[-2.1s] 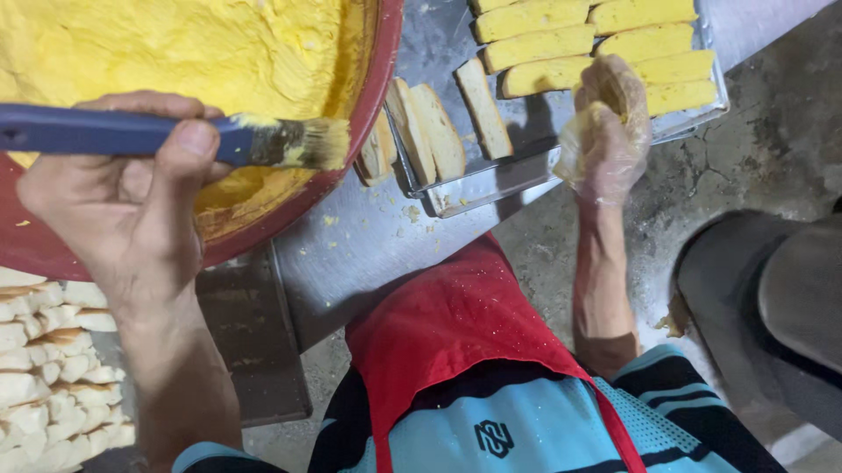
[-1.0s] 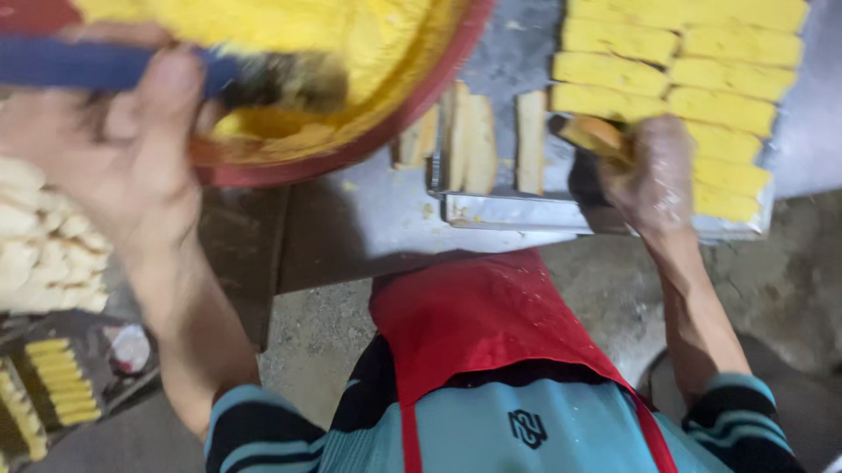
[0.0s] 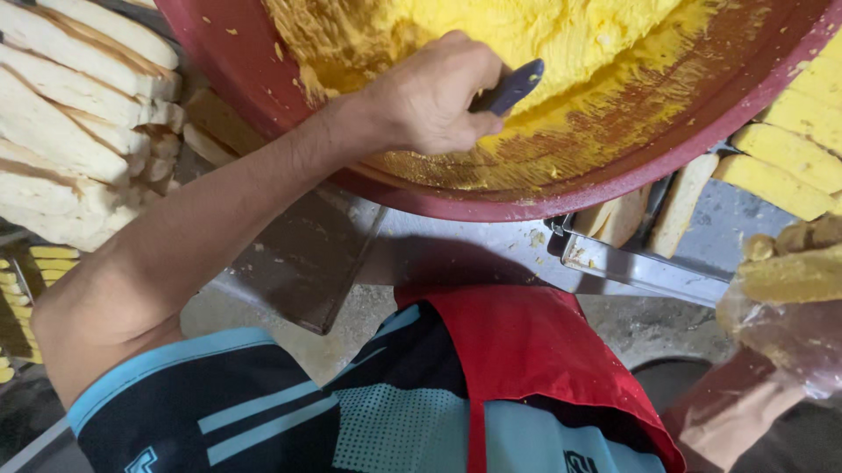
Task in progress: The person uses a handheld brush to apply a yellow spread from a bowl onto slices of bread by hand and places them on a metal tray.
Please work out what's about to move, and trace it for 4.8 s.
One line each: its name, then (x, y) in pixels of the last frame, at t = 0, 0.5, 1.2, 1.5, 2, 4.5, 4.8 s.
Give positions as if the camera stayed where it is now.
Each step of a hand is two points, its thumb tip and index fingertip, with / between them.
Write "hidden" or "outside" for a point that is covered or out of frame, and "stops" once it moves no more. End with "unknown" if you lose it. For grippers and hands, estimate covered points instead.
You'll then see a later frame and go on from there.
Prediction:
blue-handled brush: (507, 92) (686, 60) (673, 294) (796, 172) (828, 71) (500, 76) (678, 33)
bread slice: (796, 276) (760, 145) (766, 134) (750, 165) (757, 215) hidden outside
bread slice: (682, 205) (682, 205) (682, 205) (682, 205) (682, 205) (799, 249) (810, 180)
left hand: (507, 118)/(492, 94) (735, 134)/(727, 101) (709, 271)/(765, 270) outside (810, 24)/(785, 19) (508, 59)/(494, 49) (710, 91)/(706, 54)
right hand: outside/(826, 253) outside/(770, 122) outside/(774, 81) (813, 167)/(750, 127) (829, 224)/(751, 187) outside/(841, 229) (823, 160)/(771, 129)

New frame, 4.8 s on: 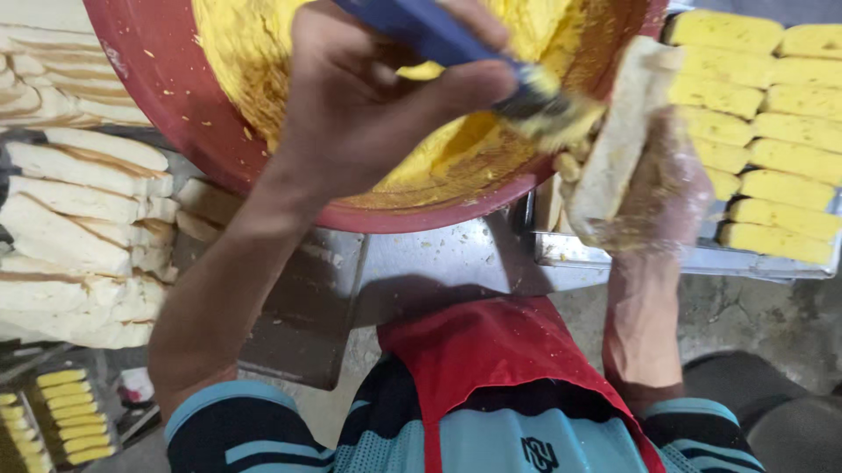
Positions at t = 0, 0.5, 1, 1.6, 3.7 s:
blue-handled brush: (460, 55) outside (582, 49) (446, 108) (479, 78)
bread slice: (621, 131) (598, 124) (609, 137) (731, 180) (693, 136)
left hand: (496, 87)/(490, 63) (618, 42)/(643, 18) (628, 81)/(642, 65) (449, 138)/(438, 119) (460, 69)/(452, 79)
right hand: (681, 115)/(642, 100) (640, 101)/(598, 86) (665, 100)/(616, 92) (782, 160)/(743, 130) (761, 133)/(718, 118)

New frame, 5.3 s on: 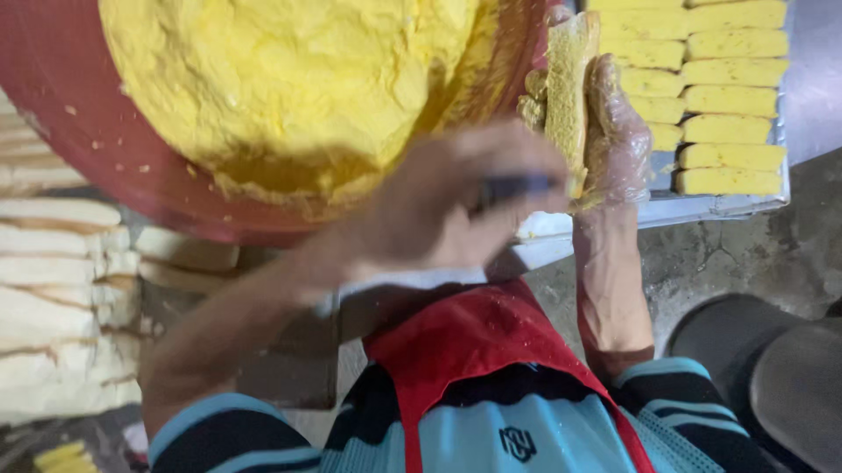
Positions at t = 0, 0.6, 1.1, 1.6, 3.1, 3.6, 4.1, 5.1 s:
blue-handled brush: (516, 189) (360, 120) (333, 145) (515, 215) (446, 137) (395, 161) (311, 180) (252, 114)
bread slice: (568, 102) (470, 123) (541, 148) (585, 100) (661, 165) (570, 176) (549, 191) (549, 191)
bread slice: (478, 185) (478, 185) (478, 185) (478, 185) (478, 185) (478, 185) (478, 185) (603, 172)
left hand: (543, 213)/(553, 197) (401, 164)/(390, 146) (335, 128)/(332, 123) (559, 232)/(563, 207) (484, 151)/(479, 143) (432, 168)/(425, 162) (358, 177)/(356, 166) (289, 140)/(282, 134)
right hand: (622, 67)/(582, 51) (641, 64)/(579, 53) (693, 88)/(638, 74) (662, 50)/(614, 20) (557, 192)/(575, 137) (585, 185)/(577, 160) (538, 188)/(572, 138) (656, 172)/(632, 152)

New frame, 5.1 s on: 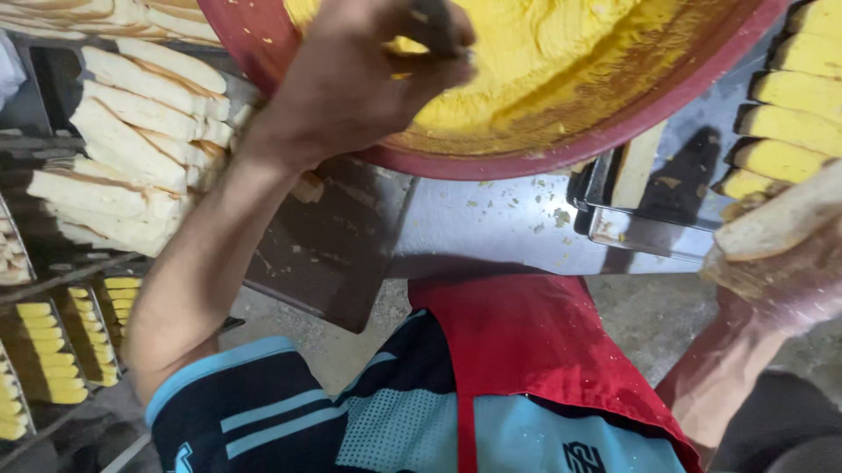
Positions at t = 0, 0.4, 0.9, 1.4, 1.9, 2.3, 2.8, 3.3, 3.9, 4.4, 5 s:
blue-handled brush: (432, 26) (491, 60) (482, 66) outside (688, 170) (623, 223) (527, 13) (503, 64) outside (718, 16) (526, 70)
bread slice: (783, 221) (802, 228) (818, 189) (767, 114) (823, 14) (734, 55) (730, 125) (820, 123) (768, 85) (774, 96) outside
left hand: (458, 71)/(453, 61) (493, 86)/(488, 86) (483, 36)/(481, 27) (676, 16)/outside (717, 92)/(776, 87) (674, 151)/(706, 136) (525, 39)/(513, 26) (516, 42)/(513, 27) (733, 92)/(748, 67) (754, 58)/(777, 45) (523, 98)/(497, 94)
right hand: (813, 234)/(788, 201) outside/(837, 210) outside (770, 77)/(713, 31) (776, 50)/(726, 0) (752, 53)/(705, 12) outside/(760, 92) outside/(826, 91) (797, 54)/(749, 3) (800, 57)/(741, 30) outside

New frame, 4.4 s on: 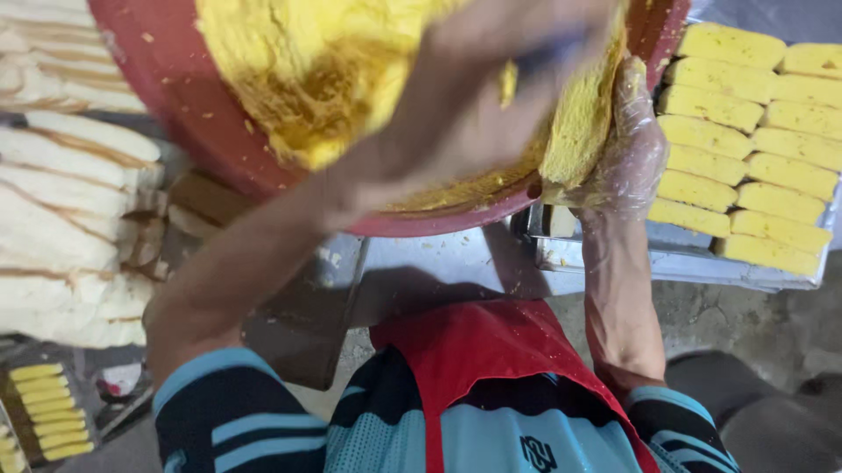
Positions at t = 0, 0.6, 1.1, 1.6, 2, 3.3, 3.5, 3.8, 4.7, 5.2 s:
blue-handled brush: (553, 53) (434, 98) (411, 104) (641, 92) (640, 23) (455, 76) (439, 81) (416, 132) (754, 90) (708, 44)
bread slice: (583, 112) (702, 159) (704, 146) (626, 142) (633, 118) (599, 132) (697, 148) (696, 180) (650, 158) (665, 144)
left hand: (585, 81)/(594, 72) (435, 122)/(413, 120) (410, 83)/(409, 81) (674, 105)/(697, 75) (666, 98)/(683, 69) unknown
right hand: (639, 72)/(597, 54) (754, 126)/(707, 105) (794, 129)/(724, 97) (700, 89)/(657, 53) (692, 92)/(648, 58) (676, 103)/(614, 96) (778, 124)/(698, 118) (810, 150)/(721, 136) (791, 106)/(696, 61) (664, 166)/(665, 99)

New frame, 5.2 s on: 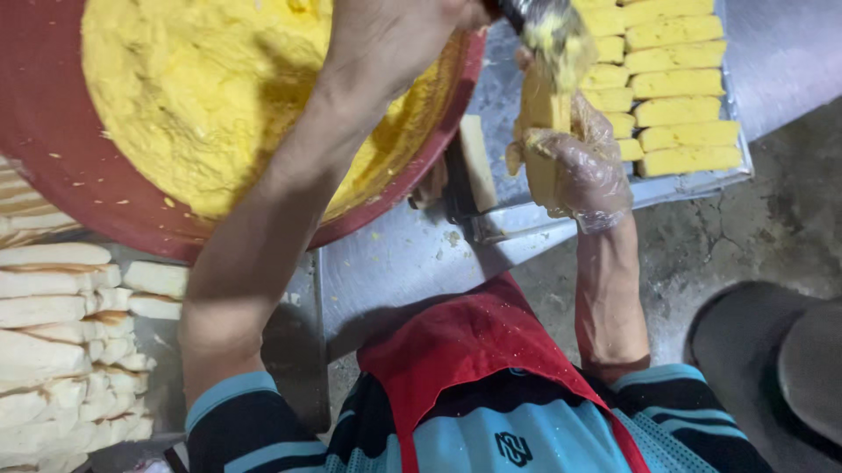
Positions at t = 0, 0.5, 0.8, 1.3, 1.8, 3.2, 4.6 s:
blue-handled brush: (533, 20) (544, 220) (537, 217) (527, 44) (394, 157) (439, 199) (284, 173)
bread slice: (546, 116) (573, 118) (585, 102) (531, 128) (593, 140) (603, 177) (599, 139)
bread slice: (478, 162) (478, 162) (478, 162) (478, 162) (478, 162) (478, 162) (611, 163)
left hand: (490, 64)/(496, 53) (558, 188)/(578, 176) (553, 202)/(566, 179) (533, 52)/(528, 37) (440, 165)/(437, 148) (468, 201)/(463, 189) (305, 189)/(295, 177)
right hand: (545, 137)/(538, 75) (603, 93)/(573, 65) (620, 85)/(601, 57) (576, 78)/(535, 65) (594, 160)/(587, 112) (622, 197)/(649, 165) (649, 146)/(626, 133)

